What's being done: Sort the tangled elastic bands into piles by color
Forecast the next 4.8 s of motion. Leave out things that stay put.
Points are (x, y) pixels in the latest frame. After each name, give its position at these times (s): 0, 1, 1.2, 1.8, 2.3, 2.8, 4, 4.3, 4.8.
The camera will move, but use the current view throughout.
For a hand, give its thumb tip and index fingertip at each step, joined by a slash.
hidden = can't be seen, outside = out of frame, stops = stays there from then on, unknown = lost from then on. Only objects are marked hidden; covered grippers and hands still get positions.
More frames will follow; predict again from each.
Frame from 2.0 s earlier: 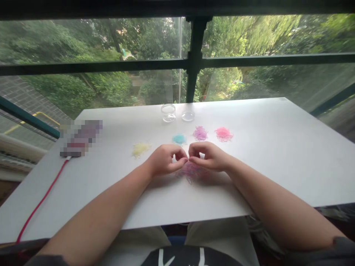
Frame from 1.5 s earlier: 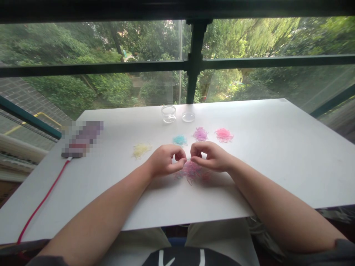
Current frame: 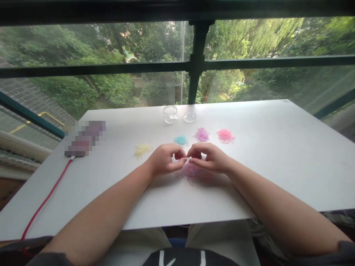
right hand: (191, 161)/(190, 160) (193, 160)/(194, 161) (194, 158)/(194, 160) (194, 160)/(194, 162) (195, 155)/(197, 158) (191, 161)/(191, 164) (192, 162)/(189, 160) (192, 159)/(193, 161) (195, 157)/(197, 159)

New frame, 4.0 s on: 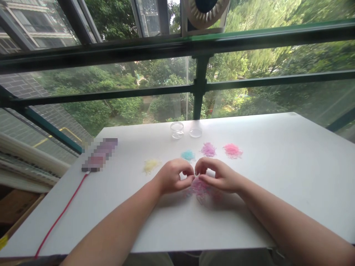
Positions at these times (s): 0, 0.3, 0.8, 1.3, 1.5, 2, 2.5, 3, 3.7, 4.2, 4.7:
small teal elastic band: (196, 176) (196, 176) (197, 173) (196, 172) (191, 171) (185, 163) (185, 157) hidden hidden hidden hidden
small teal elastic band: hidden hidden hidden hidden hidden hidden hidden hidden (197, 171) (197, 163) (197, 162)
left hand: (191, 177)/(192, 179) (192, 177)/(192, 178) (190, 176)/(191, 177) (190, 174)/(191, 177) (188, 172)/(189, 174) (184, 164)/(183, 165) (182, 161)/(185, 160) (185, 169)/(189, 167) (192, 174)/(194, 173) (187, 173)/(192, 169) (188, 172)/(194, 167)
right hand: (201, 179)/(198, 176) (200, 175)/(201, 178) (203, 173)/(206, 176) (201, 170)/(202, 173) (205, 166)/(204, 167) (200, 172)/(196, 169) (203, 176)/(198, 177) (206, 172)/(203, 172) (203, 173)/(202, 173) (205, 169)/(202, 168) (205, 167)/(204, 167)

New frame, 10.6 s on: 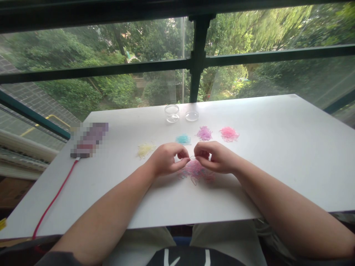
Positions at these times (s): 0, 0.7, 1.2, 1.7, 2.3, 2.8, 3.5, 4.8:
small teal elastic band: (192, 157) (192, 157) (192, 157) (192, 157) (192, 154) (192, 154) (193, 158) (180, 141)
left hand: (187, 159)/(186, 160) (188, 160)/(188, 159) (190, 159)/(190, 159) (190, 160)/(189, 160) (186, 157)/(186, 159) (187, 158)/(187, 159) (190, 161)/(191, 160) (179, 143)/(179, 143)
right hand: (202, 160)/(200, 160) (201, 159)/(199, 160) (197, 160)/(199, 161) (197, 160)/(198, 161) (202, 157)/(203, 157) (201, 158)/(200, 159) (198, 160)/(200, 163) (202, 147)/(202, 149)

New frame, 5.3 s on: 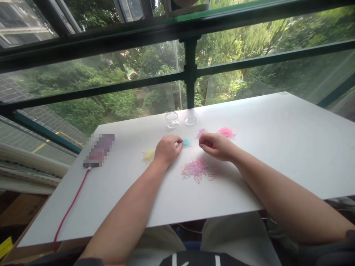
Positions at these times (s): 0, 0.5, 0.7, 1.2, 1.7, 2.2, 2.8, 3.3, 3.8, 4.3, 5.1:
left hand: (181, 144)/(182, 144) (181, 148)/(184, 148) (186, 157)/(191, 155) (187, 155)/(191, 155) (192, 161)/(192, 163) (194, 164)/(191, 163) (188, 158)/(189, 160) (190, 158)/(190, 160) (188, 157)/(187, 158) stops
right hand: (203, 147)/(202, 148) (208, 157)/(197, 159) (205, 158)/(197, 160) (203, 158)/(199, 160) (200, 157)/(198, 159) (200, 155)/(199, 157) (201, 152)/(200, 154) (196, 157)/(194, 158) (196, 157)/(197, 158) (196, 156)/(199, 156) (197, 154)/(199, 155)

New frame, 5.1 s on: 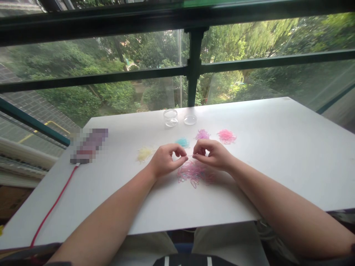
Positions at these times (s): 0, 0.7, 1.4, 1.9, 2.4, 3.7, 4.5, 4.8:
small pink elastic band: (190, 157) (190, 157) (190, 156) (191, 157) (191, 158) (191, 159) (196, 151) (194, 154)
right hand: (196, 156)/(197, 157) (194, 158)/(196, 159) (195, 157)/(195, 157) (196, 158)/(196, 159) (196, 158)/(196, 159) (197, 160)/(197, 162) (199, 149)/(204, 151) (196, 153)/(199, 155)

